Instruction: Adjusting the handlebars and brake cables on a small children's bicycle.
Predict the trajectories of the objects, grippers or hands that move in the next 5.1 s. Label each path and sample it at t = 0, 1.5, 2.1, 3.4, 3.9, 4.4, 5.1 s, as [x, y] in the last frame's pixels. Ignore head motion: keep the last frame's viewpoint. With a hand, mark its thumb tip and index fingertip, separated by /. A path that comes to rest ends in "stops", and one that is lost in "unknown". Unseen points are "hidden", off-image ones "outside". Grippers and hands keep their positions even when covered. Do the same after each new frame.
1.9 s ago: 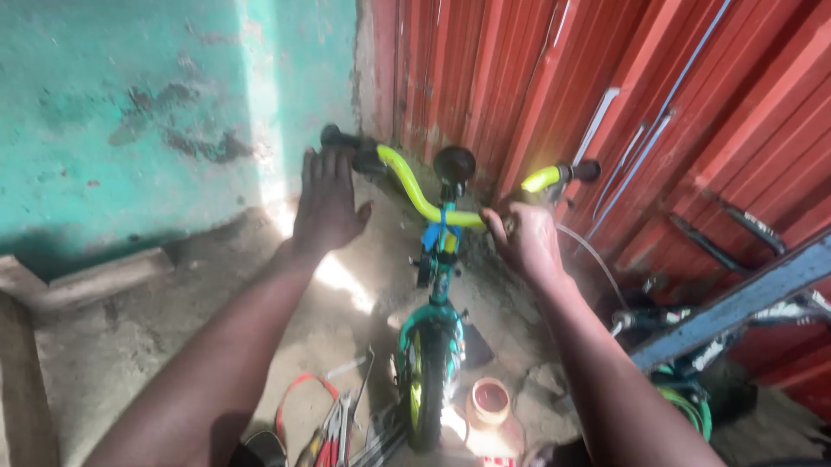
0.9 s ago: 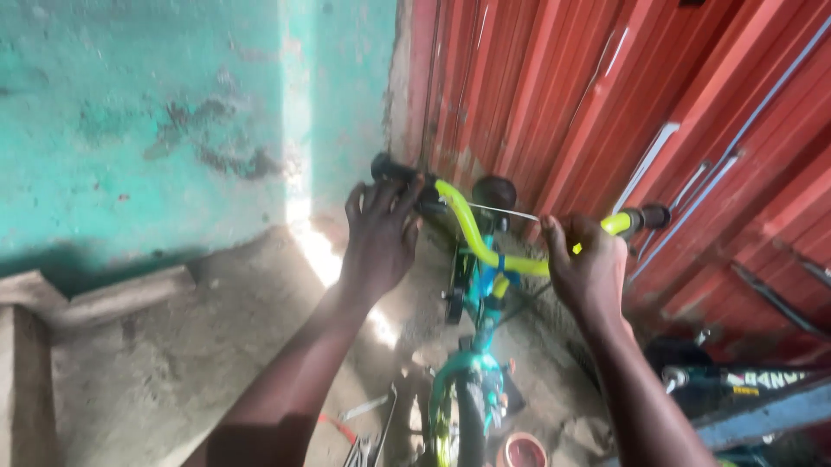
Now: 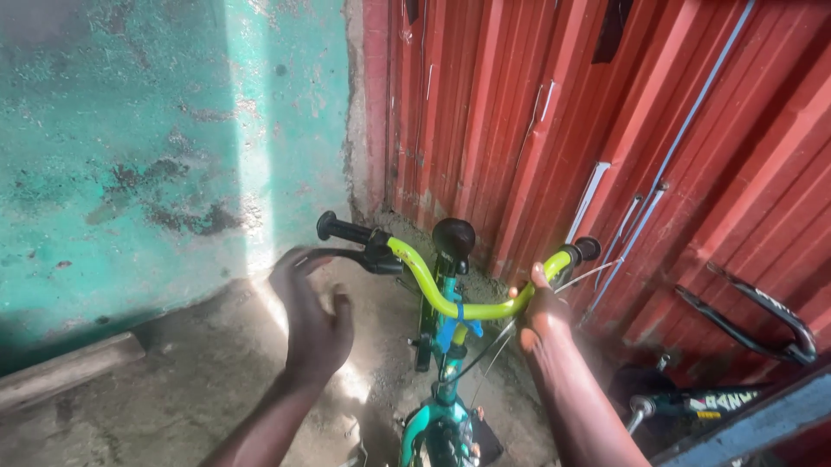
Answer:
small teal children's bicycle with yellow handlebars: [453, 348] [441, 333] [466, 342] [425, 346] [425, 340] [432, 350] [429, 348]
thin silver brake cable: [509, 327] [546, 282] [577, 302] [514, 295] [512, 293] [523, 301] [479, 331]
left hand: [343, 295]/[331, 258] [438, 311]/[442, 316] [397, 292]/[400, 299] [409, 452]/[400, 429] unknown
right hand: [541, 270]/[538, 284] [512, 273]/[498, 279] [535, 293]/[527, 298] [477, 290]/[476, 291] [473, 292]/[470, 295] [485, 297]/[484, 298] [476, 291]/[483, 305]

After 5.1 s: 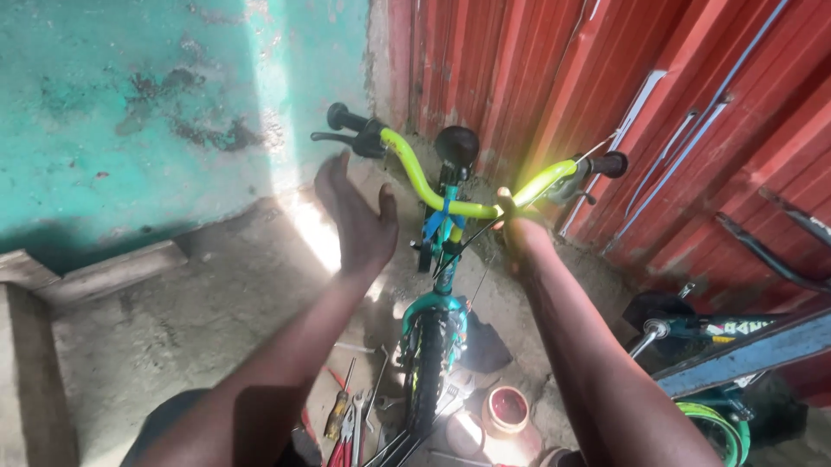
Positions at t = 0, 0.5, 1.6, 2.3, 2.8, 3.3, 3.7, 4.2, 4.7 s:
small teal children's bicycle with yellow handlebars: [449, 249] [447, 247] [435, 238] [433, 235] [436, 231] [436, 244] [437, 209] stops
thin silver brake cable: [500, 233] [505, 226] [445, 191] [451, 179] [459, 172] [413, 205] [393, 210] [368, 195] [373, 197]
left hand: [389, 189]/[347, 159] [402, 188]/[390, 144] [432, 224]/[432, 193] [332, 163]/[334, 168] [313, 134]/[338, 118] [325, 129]/[345, 128] [329, 124]/[350, 124] [321, 132]/[347, 124] [328, 146]/[351, 126]
right hand: [500, 193]/[506, 210] [491, 186]/[494, 216] [459, 192]/[465, 209] [460, 181]/[465, 198] [472, 174]/[487, 192] [427, 210]/[436, 221] [401, 218]/[410, 236] [388, 216]/[389, 238] [388, 209]/[381, 228]

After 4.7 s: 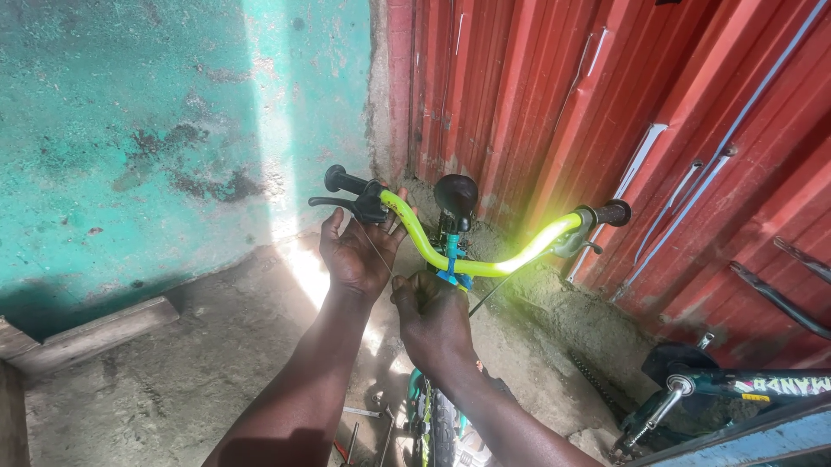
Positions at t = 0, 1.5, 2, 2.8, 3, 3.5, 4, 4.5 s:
small teal children's bicycle with yellow handlebars: [453, 275] [469, 308] [464, 310] stops
thin silver brake cable: [387, 265] [481, 211] [565, 240] [540, 316] [549, 318] [527, 299] [513, 282] [510, 281]
left hand: [338, 209]/[362, 188] [405, 206]/[402, 192] [374, 199]/[402, 198] [410, 212]/[413, 208] [402, 209]/[409, 210] [410, 215]/[419, 223] [436, 246]/[427, 243] [431, 280]/[430, 280]
right hand: [405, 281]/[397, 302] [492, 205]/[507, 226] [594, 229]/[601, 240] [528, 342]/[541, 336] [528, 343]/[539, 335] [511, 298]/[532, 298] [523, 281]/[516, 261] [520, 279]/[514, 266]

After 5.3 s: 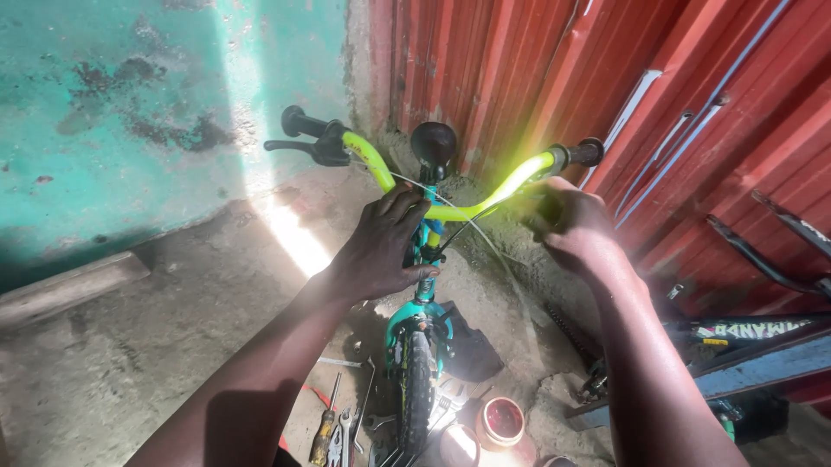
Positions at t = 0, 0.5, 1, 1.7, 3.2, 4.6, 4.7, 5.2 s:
small teal children's bicycle with yellow handlebars: [430, 256] [429, 249] [433, 251] [429, 249] [423, 252] [434, 245] [434, 241] [428, 234]
left hand: [441, 271]/[429, 204] [435, 262]/[427, 203] [436, 254]/[437, 199] [447, 266]/[433, 198] [446, 269]/[435, 196] [414, 291]/[418, 265] [415, 290]/[420, 266] [425, 269]/[421, 264]
right hand: [516, 221]/[527, 199] [535, 210]/[564, 127] [554, 175]/[558, 147] [532, 196]/[546, 130] [450, 258]/[454, 207] [462, 232]/[471, 206] [470, 228]/[468, 199] [447, 223]/[455, 190]

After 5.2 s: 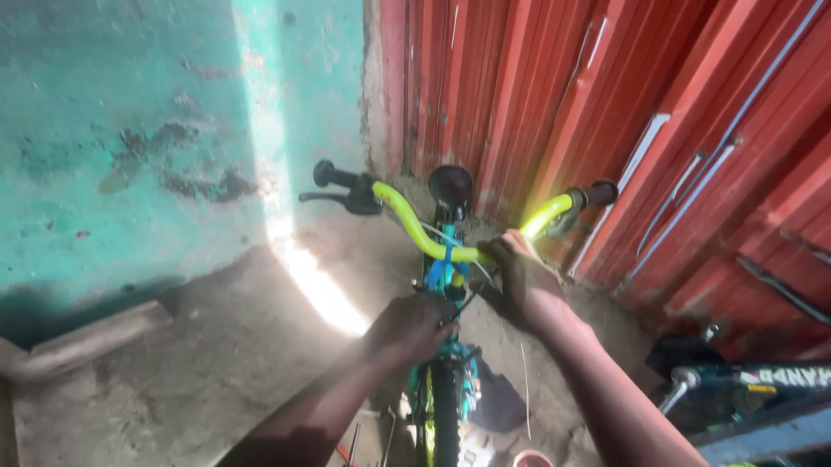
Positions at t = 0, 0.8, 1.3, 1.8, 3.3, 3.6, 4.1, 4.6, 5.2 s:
small teal children's bicycle with yellow handlebars: [454, 293] [456, 302] [453, 304] [454, 307] [456, 311] [453, 304] [456, 312] [454, 311] [451, 303]
thin silver brake cable: [488, 275] [488, 275] [488, 275] [488, 275] [480, 274] [483, 272] [490, 275] [465, 265] [483, 318]
left hand: [452, 328]/[447, 322] [433, 302]/[423, 321] [447, 332]/[443, 328] [449, 322]/[441, 327] [451, 299]/[459, 305] [404, 236]/[403, 219] [430, 310]/[433, 314] [356, 213]/[369, 223] [462, 265]/[438, 268]
right hand: [474, 282]/[481, 250] [479, 298]/[483, 258] [482, 302]/[480, 259] [479, 303]/[479, 262] [488, 280]/[472, 259] [493, 285]/[469, 265] [485, 280]/[474, 270] [480, 287]/[473, 282] [540, 389]/[545, 392]

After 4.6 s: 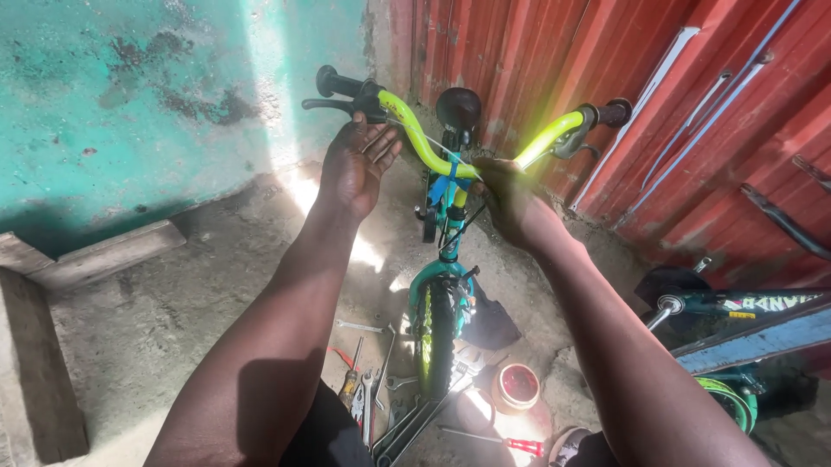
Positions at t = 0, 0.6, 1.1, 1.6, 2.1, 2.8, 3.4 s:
small teal children's bicycle with yellow handlebars: [454, 218] [451, 213] [455, 220] [447, 208] [473, 209] [476, 226] [469, 226]
thin silver brake cable: [467, 166] [482, 224] [495, 194] [471, 201] [499, 205] [493, 231] [482, 235]
left hand: [358, 110]/[371, 123] [464, 169]/[440, 175] [508, 230]/[506, 235] [484, 219]/[493, 228] [508, 234]/[501, 244] [471, 313]/[468, 312] [497, 337]/[497, 335]
right hand: [481, 187]/[475, 184] [532, 291]/[537, 295] [477, 286]/[490, 272] [434, 343]/[454, 351] [443, 352]/[459, 352] [447, 355]/[454, 347] [452, 364]/[458, 348]

